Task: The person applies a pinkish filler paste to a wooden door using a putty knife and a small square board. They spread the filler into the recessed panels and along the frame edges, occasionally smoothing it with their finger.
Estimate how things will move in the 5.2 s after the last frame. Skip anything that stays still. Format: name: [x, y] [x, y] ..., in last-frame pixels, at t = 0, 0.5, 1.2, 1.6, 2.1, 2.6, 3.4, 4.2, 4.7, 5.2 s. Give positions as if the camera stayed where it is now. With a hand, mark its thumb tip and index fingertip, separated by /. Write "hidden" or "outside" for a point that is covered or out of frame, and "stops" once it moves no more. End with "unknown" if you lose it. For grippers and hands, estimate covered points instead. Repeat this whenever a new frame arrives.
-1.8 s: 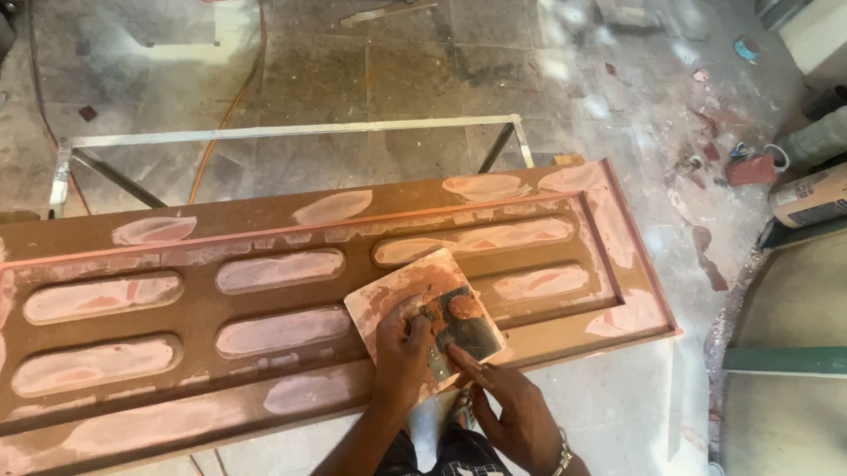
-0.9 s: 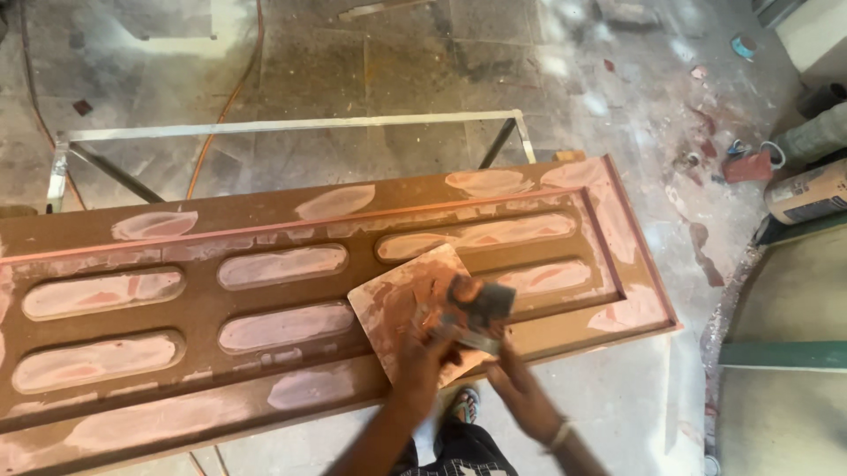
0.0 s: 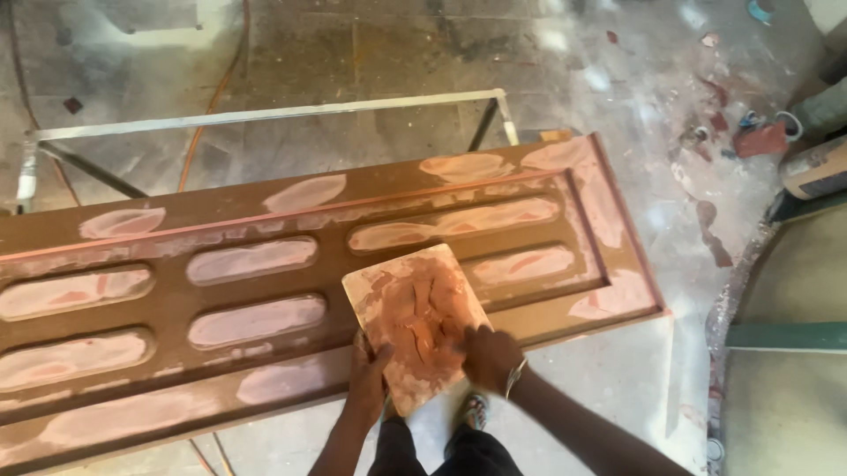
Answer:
small square filler mixing board: [420, 327] [590, 329] [757, 336] [725, 285] [584, 214] [505, 190] [508, 205] [498, 208] stops
wide metal putty knife: [457, 344] [603, 340] [770, 326] [734, 295] [609, 218] [516, 200] [599, 187] [744, 213] [679, 190] [661, 227]
left hand: [390, 347]/[374, 321] [574, 356]/[547, 316] [731, 344]/[703, 311] [702, 293]/[676, 266] [571, 234]/[547, 215] [488, 216]/[471, 204] [513, 226]/[487, 226] [725, 221]/[730, 217] [671, 203]/[671, 197] [656, 238]/[642, 227]
right hand: [471, 355]/[459, 338] [621, 352]/[599, 329] [786, 340]/[774, 318] [743, 316]/[733, 292] [620, 217]/[600, 208] [523, 202]/[520, 199] [619, 176]/[599, 175] [801, 176]/[790, 168] [692, 151]/[673, 134] [618, 153]/[609, 130]

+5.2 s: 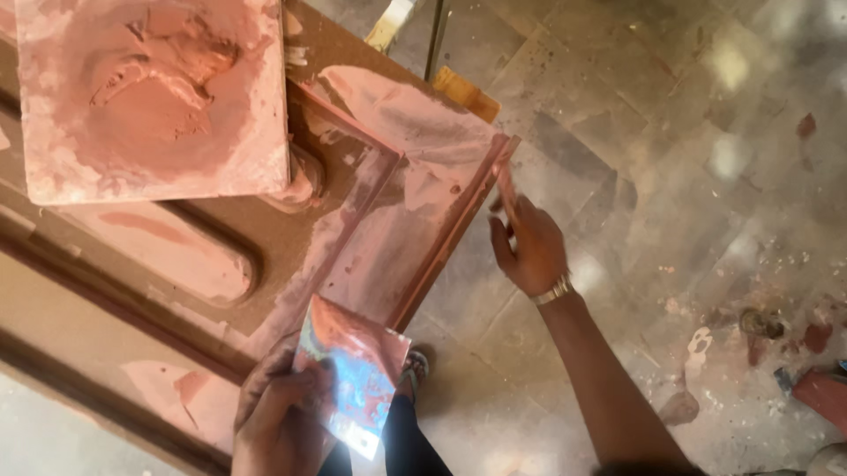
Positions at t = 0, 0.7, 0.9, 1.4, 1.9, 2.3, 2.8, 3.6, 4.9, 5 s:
wide metal putty knife: [349, 374] [345, 372] [350, 362] [338, 366] [293, 388] [260, 418] [222, 458] outside outside outside
left hand: [306, 379]/[318, 341] [295, 375]/[310, 332] [299, 367]/[319, 322] [290, 372]/[311, 328] [245, 401]/[271, 351] [202, 436]/[236, 377] [157, 472]/[200, 418] outside/[148, 451] outside outside
right hand: [495, 220]/[500, 163] [517, 205]/[533, 135] [500, 225]/[513, 173] [506, 235]/[500, 192] [425, 340]/[416, 281] [429, 335]/[410, 305] [377, 445]/[364, 409] [370, 428]/[363, 377] outside outside

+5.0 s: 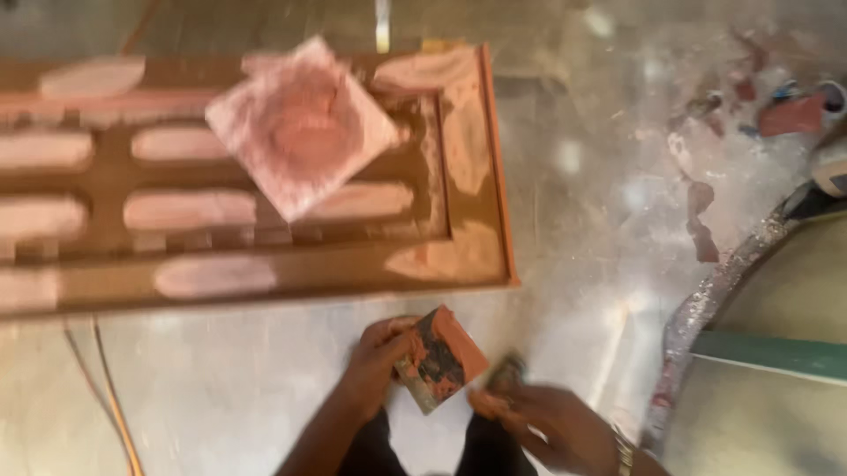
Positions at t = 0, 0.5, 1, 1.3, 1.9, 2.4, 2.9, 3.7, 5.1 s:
wide metal putty knife: [438, 358] [386, 340] [350, 382] [312, 397] [253, 387] [222, 378] [185, 366] [107, 447] [46, 339]
left hand: [409, 328]/[422, 326] [360, 324]/[377, 315] [322, 365]/[348, 344] [286, 377]/[315, 355] [228, 366]/[259, 349] [192, 364]/[225, 345] [158, 351]/[193, 335] [97, 418]/[128, 412] [24, 317]/[44, 308]
right hand: [511, 411]/[491, 388] [473, 309]/[517, 281] [485, 305]/[517, 271] [414, 319]/[433, 283] [438, 297]/[466, 274] [329, 314]/[345, 296] [322, 307]/[328, 290] outside/[96, 459] [145, 361]/[150, 320]

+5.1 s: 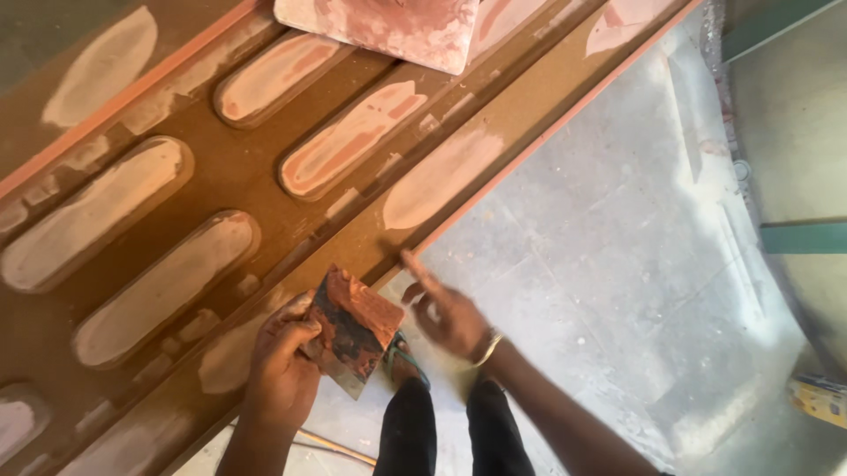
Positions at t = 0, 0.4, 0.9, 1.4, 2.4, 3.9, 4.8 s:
wide metal putty knife: [352, 329] [302, 371] [267, 444] outside outside outside outside
left hand: [309, 326]/[318, 304] [259, 374]/[272, 350] [224, 443]/[231, 432] outside outside outside outside
right hand: [426, 301]/[415, 251] [424, 307]/[423, 273] [344, 343]/[329, 298] outside [325, 379]/[330, 330] outside outside/[102, 451]

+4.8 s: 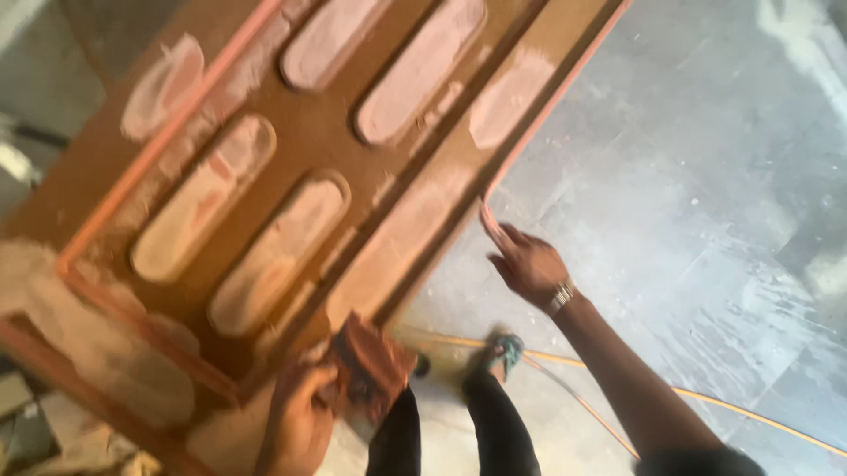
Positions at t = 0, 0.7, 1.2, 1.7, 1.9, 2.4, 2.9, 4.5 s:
wide metal putty knife: [367, 373] [347, 393] [319, 463] [298, 460] [289, 437] [283, 441] [280, 455] outside
left hand: [326, 367]/[344, 339] [308, 382]/[324, 350] [272, 458]/[299, 414] [253, 444]/[282, 399] [246, 424]/[274, 386] [246, 421]/[280, 383] [240, 438]/[269, 402] [110, 474]/[156, 445]
right hand: [490, 258]/[480, 206] [454, 323]/[449, 279] [427, 351]/[428, 288] [478, 252]/[479, 213] [435, 366]/[421, 318] [451, 368]/[435, 325] [372, 434]/[350, 390] outside/[294, 468]

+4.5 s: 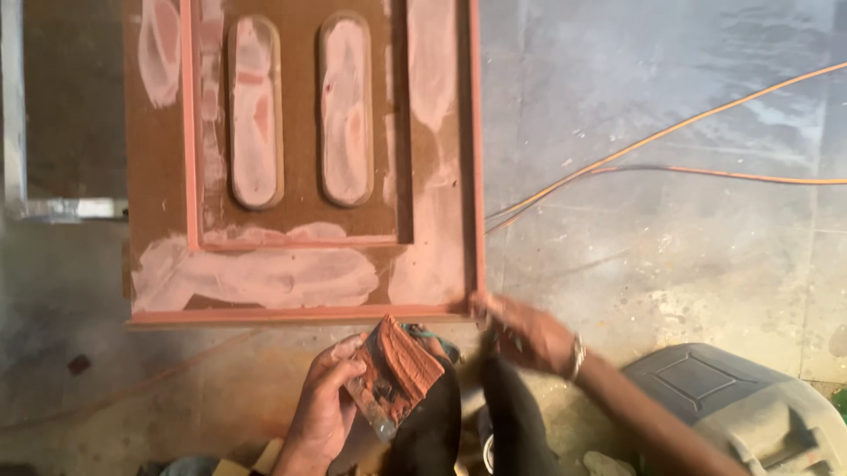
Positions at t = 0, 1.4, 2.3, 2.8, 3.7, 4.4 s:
wide metal putty knife: [393, 376] [430, 427] [377, 412] [398, 419] [367, 411] [297, 437]
left hand: [357, 361]/[371, 336] [417, 398]/[436, 377] [360, 385]/[388, 373] [385, 384]/[412, 384] [347, 392]/[366, 372] [275, 415]/[303, 391]
right hand: [495, 312]/[473, 290] [504, 435]/[467, 400] [477, 365]/[459, 326] [461, 433]/[438, 385] [454, 360]/[489, 316] [406, 345]/[432, 310]

